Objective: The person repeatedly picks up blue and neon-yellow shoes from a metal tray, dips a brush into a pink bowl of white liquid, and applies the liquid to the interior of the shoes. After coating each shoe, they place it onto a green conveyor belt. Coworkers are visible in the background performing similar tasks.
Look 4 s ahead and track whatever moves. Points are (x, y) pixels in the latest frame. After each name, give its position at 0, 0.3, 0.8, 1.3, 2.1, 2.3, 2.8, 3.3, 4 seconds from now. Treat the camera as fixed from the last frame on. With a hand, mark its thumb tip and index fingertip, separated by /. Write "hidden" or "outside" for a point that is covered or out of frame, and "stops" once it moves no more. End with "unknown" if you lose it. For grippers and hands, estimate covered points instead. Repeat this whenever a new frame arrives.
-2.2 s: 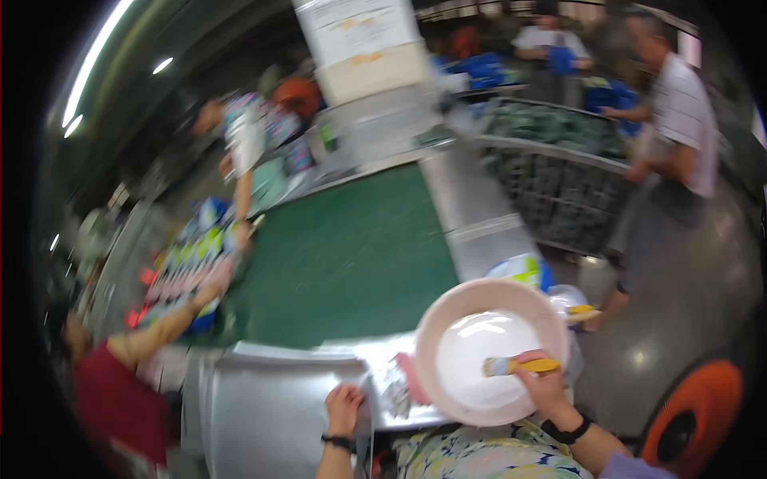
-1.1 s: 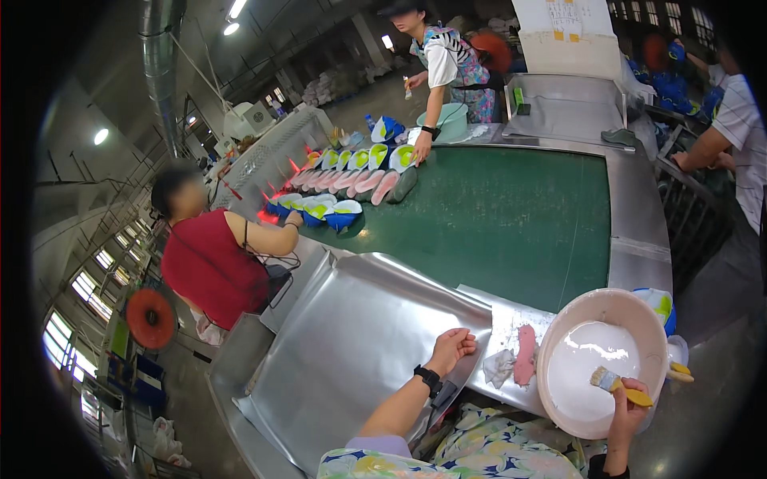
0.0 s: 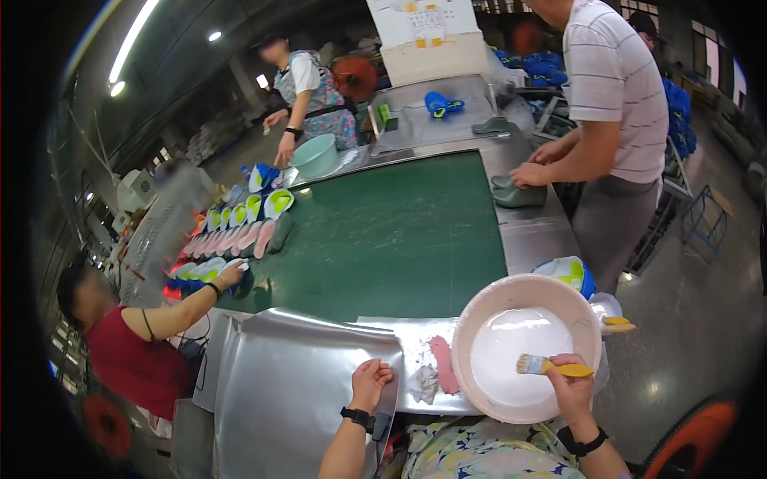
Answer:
yellow-handled brush: (554, 368) (554, 370) (548, 370) (546, 367) (557, 363) (560, 361) (563, 359) stops
right hand: (548, 375)/(555, 365) (547, 376)/(555, 368) (541, 374)/(548, 366) (541, 371)/(546, 364) (559, 368)/(564, 360) (563, 365)/(568, 356) (565, 362)/(568, 354) (568, 359)/(569, 350) (572, 353)/(570, 344)

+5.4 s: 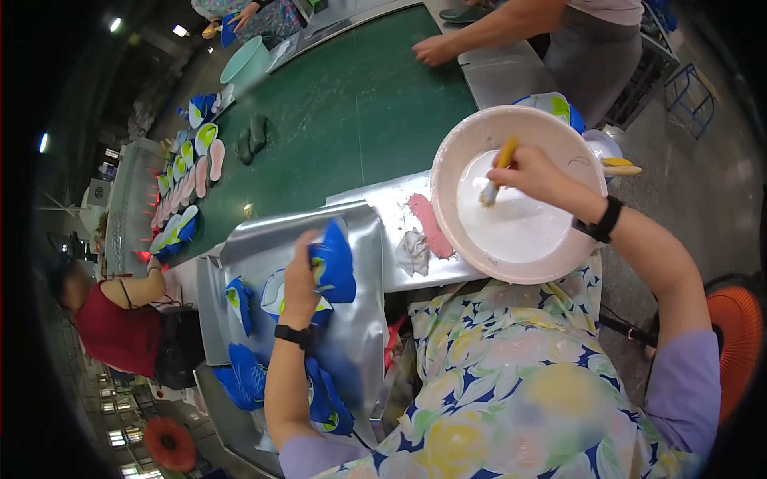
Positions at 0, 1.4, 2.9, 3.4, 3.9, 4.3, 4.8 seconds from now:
yellow-handled brush: (499, 171) (508, 165) (493, 170) (509, 174) (528, 147) (540, 165) (517, 159)
blue and neon-yellow shoe upper: (333, 263) (402, 159) (441, 230) (420, 214) (341, 157) (272, 185) (207, 207)
left hand: (322, 263)/(318, 238) (357, 162)/(362, 138) (406, 186)/(432, 179) (393, 176)/(409, 164) (322, 172)/(311, 160) (261, 199)/(258, 197) (214, 228)/(211, 229)
right hand: (493, 178)/(497, 176) (502, 163)/(500, 171) (495, 186)/(496, 178) (507, 183)/(512, 172) (528, 151)/(530, 143) (543, 162)/(544, 155) (521, 154)/(524, 150)

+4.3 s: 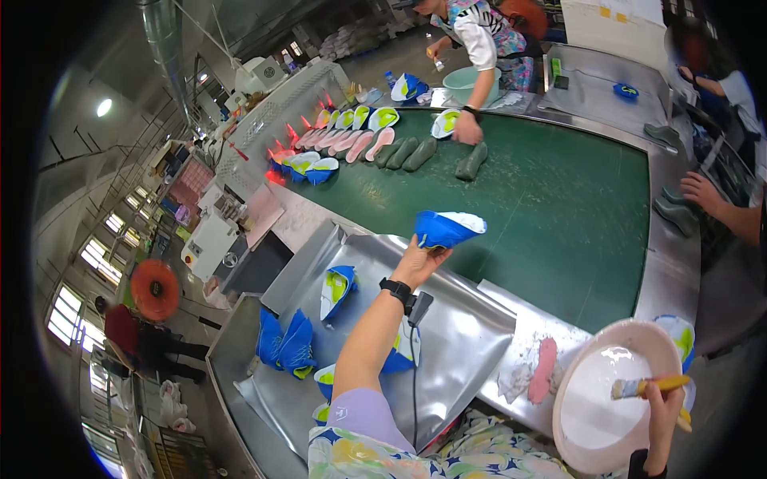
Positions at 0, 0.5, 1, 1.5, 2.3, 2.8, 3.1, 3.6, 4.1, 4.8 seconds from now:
yellow-handled brush: (648, 387) (640, 373) (631, 391) (635, 390) (663, 362) (639, 371) (652, 378) (635, 384) (672, 365) (643, 377)
blue and neon-yellow shoe upper: (449, 229) (365, 185) stops
blue and neon-yellow shoe upper: (401, 346) (401, 346) (410, 331) (499, 355) (577, 359) (615, 336) (611, 327) (601, 407) (609, 382) (465, 235)
left hand: (434, 234)/(430, 228) (370, 216)/(363, 211) (392, 324)/(388, 303) (468, 366)/(497, 354) (564, 308)/(571, 302) (581, 311)/(582, 283) (589, 294)/(590, 273) (589, 351)/(607, 357) (597, 324)/(605, 330) (445, 241)/(443, 233)
right hand: (652, 386)/(655, 381) (646, 372)/(649, 369) (631, 391)/(634, 388) (629, 390)/(632, 389) (657, 372)/(662, 364) (640, 371)/(633, 374) (647, 380)/(645, 375) (627, 395)/(636, 390) (664, 375)/(667, 369) (645, 379)/(651, 371)

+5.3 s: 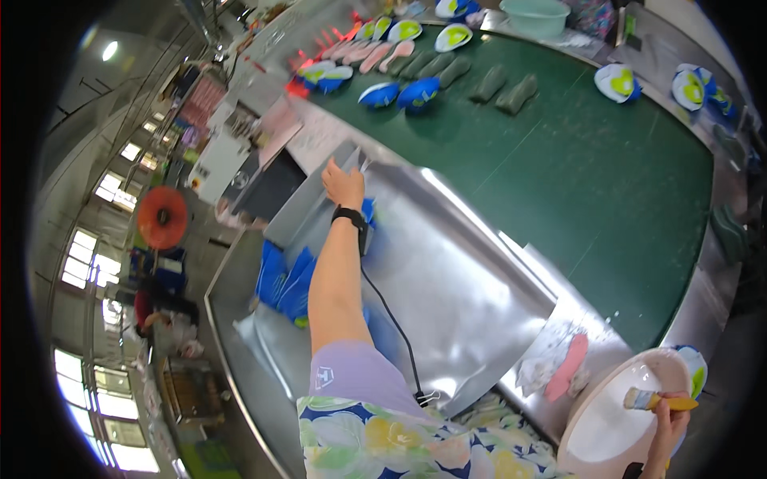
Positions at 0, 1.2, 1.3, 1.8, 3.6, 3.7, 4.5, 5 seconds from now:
yellow-handled brush: (659, 401) (631, 399) (618, 394) (642, 424) (660, 427) (660, 426) (664, 413) (668, 412)
blue and neon-yellow shoe upper: (367, 218) (477, 316) (491, 312) (489, 310) (608, 421) (610, 422) (609, 399) (610, 379)
left hand: (357, 174)/(333, 166) (460, 301)/(466, 287) (481, 324)/(481, 293) (500, 295)/(506, 271) (622, 417)/(636, 402) (622, 419)/(635, 406) (630, 377)/(638, 382) (642, 352)/(646, 350)
right hand: (664, 399)/(666, 396) (631, 408)/(634, 403) (612, 399)/(616, 393) (635, 429)/(641, 427) (650, 433)/(658, 433) (651, 432)/(659, 431) (654, 423)/(664, 414) (661, 420)/(669, 413)

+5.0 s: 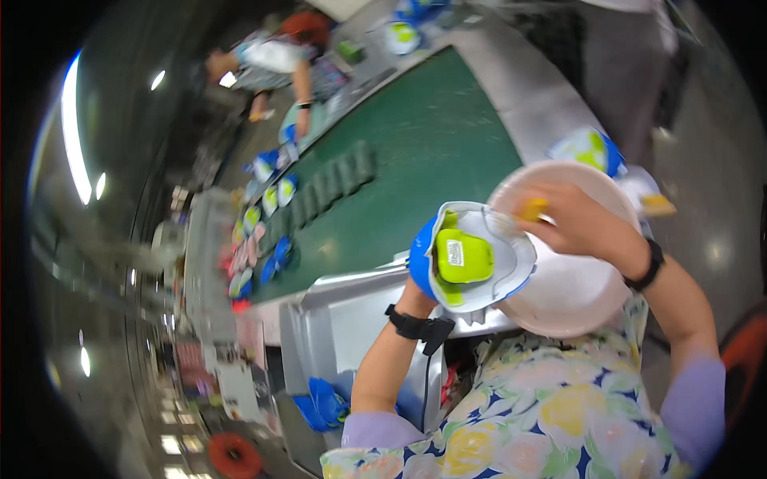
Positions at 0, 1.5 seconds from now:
yellow-handled brush: (520, 217) (565, 241)
blue and neon-yellow shoe upper: (471, 256) (273, 258)
blue and neon-yellow shoe upper: (327, 401) (315, 327)
left hand: (442, 225)/(464, 216) (307, 326)/(292, 308)
right hand: (522, 229)/(525, 216) (568, 244)/(565, 232)

